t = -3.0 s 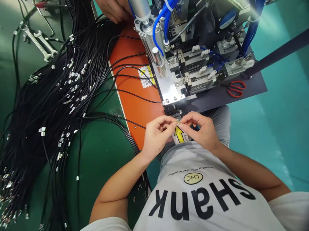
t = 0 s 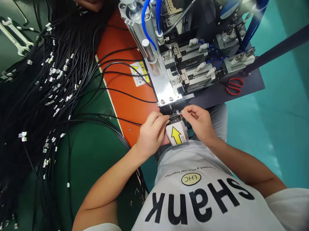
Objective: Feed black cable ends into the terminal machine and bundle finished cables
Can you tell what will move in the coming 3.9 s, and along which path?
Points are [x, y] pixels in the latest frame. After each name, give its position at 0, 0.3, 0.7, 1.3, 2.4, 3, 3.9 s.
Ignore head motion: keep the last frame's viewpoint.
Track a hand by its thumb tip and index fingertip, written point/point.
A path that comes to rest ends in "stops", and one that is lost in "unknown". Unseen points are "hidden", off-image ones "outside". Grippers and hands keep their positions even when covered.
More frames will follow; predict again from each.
black cable: [127, 121] [129, 117] [129, 114] [124, 119] [114, 124] [110, 128] [107, 130]
left hand: [167, 123]/[171, 119] [163, 121]/[171, 115] [165, 121]/[171, 113] [176, 123]/[175, 122] [171, 125]/[170, 117] [168, 127]/[167, 119] [168, 130]/[169, 119]
right hand: [182, 112]/[182, 115] [178, 109]/[180, 112] [179, 110]/[180, 113] [180, 125]/[181, 123] [181, 121]/[180, 124] [174, 130]/[178, 125] [170, 137]/[174, 128]

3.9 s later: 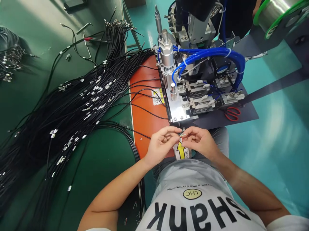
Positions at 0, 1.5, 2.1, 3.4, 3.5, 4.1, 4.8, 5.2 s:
black cable: [138, 133] [145, 133] [147, 132] [148, 126] stops
left hand: [180, 138]/[180, 131] [184, 138]/[182, 140] [184, 141]/[183, 138] [175, 132]/[181, 129] stops
right hand: [180, 145]/[182, 139] [186, 140]/[185, 138] [187, 136]/[188, 140] [187, 126]/[188, 129] [186, 126]/[188, 129] [186, 125]/[187, 129] [185, 125]/[187, 128] [188, 129]/[188, 131]

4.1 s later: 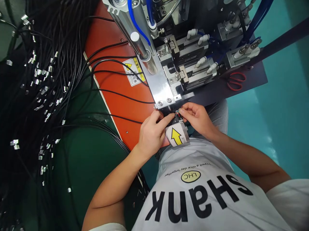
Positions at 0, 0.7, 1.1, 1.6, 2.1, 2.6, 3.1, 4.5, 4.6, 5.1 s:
black cable: [126, 119] [124, 119] [123, 119] [121, 120] [123, 121] [122, 122] [130, 127] stops
black cable: hidden hidden hidden hidden hidden hidden [101, 156] [117, 154] [125, 157] [126, 158]
left hand: [164, 122]/[174, 116] [165, 122]/[173, 116] [164, 122]/[172, 117] [165, 124]/[173, 118] [165, 125]/[172, 118] [165, 127]/[172, 119] [126, 175]/[133, 175] [170, 156]/[171, 147] [181, 155]/[184, 146] [184, 150]/[187, 146]
right hand: [178, 110]/[180, 113] [177, 109]/[180, 112] [181, 114]/[182, 115] [183, 113]/[183, 115] [185, 113]/[181, 111] [178, 111]/[182, 115] [197, 120]/[196, 126] [184, 151]/[184, 147] [186, 151]/[186, 147] [193, 147]/[192, 141]

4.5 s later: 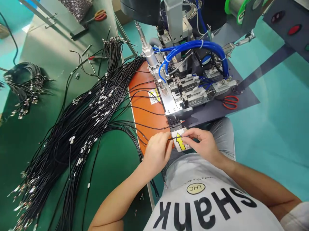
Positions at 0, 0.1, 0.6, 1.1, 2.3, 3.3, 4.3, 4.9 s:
left hand: [173, 143]/[174, 137] [180, 142]/[182, 135] [182, 137]/[185, 137] [182, 139]/[184, 138] [181, 136]/[183, 135] [181, 135]/[180, 136] [182, 138]/[182, 138] [162, 138]/[166, 126]
right hand: [182, 139]/[182, 137] [184, 139]/[184, 137] [186, 133]/[187, 131] [185, 139]/[187, 135] [180, 138]/[184, 139] [183, 139]/[184, 136] [186, 136]/[186, 139] [189, 145]/[190, 149]

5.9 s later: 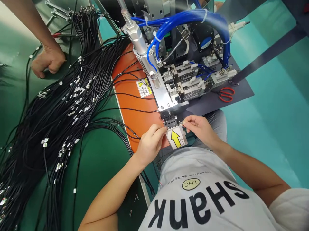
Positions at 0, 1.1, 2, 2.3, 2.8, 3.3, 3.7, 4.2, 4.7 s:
black cable: [132, 133] [131, 128] [131, 127] [132, 127] [131, 127] stops
left hand: [162, 135]/[168, 130] [158, 124]/[165, 119] [158, 124]/[167, 119] [159, 124]/[167, 119] [159, 123]/[167, 118] [160, 123]/[167, 118] [159, 123]/[167, 119] [159, 124]/[167, 119] [159, 123]/[165, 120]
right hand: [182, 122]/[184, 126] [174, 113]/[177, 116] [174, 113]/[177, 117] [175, 113]/[178, 117] [175, 114]/[178, 116] [178, 114]/[179, 115] [177, 115]/[179, 116] [175, 113]/[175, 114] [176, 113]/[178, 116]

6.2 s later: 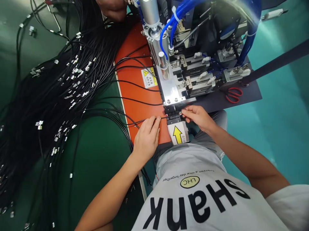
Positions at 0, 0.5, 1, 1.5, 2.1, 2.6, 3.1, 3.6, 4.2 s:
black cable: [136, 123] [135, 105] [141, 110] stops
left hand: [159, 131]/[162, 118] [155, 116]/[157, 104] [162, 157]/[163, 154] [165, 140]/[167, 134] [179, 137]/[179, 138] [179, 136]/[177, 134] [177, 131]/[176, 130] [177, 129]/[173, 130] [176, 128]/[175, 126]
right hand: [182, 109]/[183, 115] [198, 116]/[194, 119] [204, 122]/[200, 124] [181, 134]/[181, 131] [187, 137]/[188, 134] [180, 135]/[182, 135] [179, 133]/[181, 135] [178, 133]/[179, 135] [179, 131]/[179, 133]

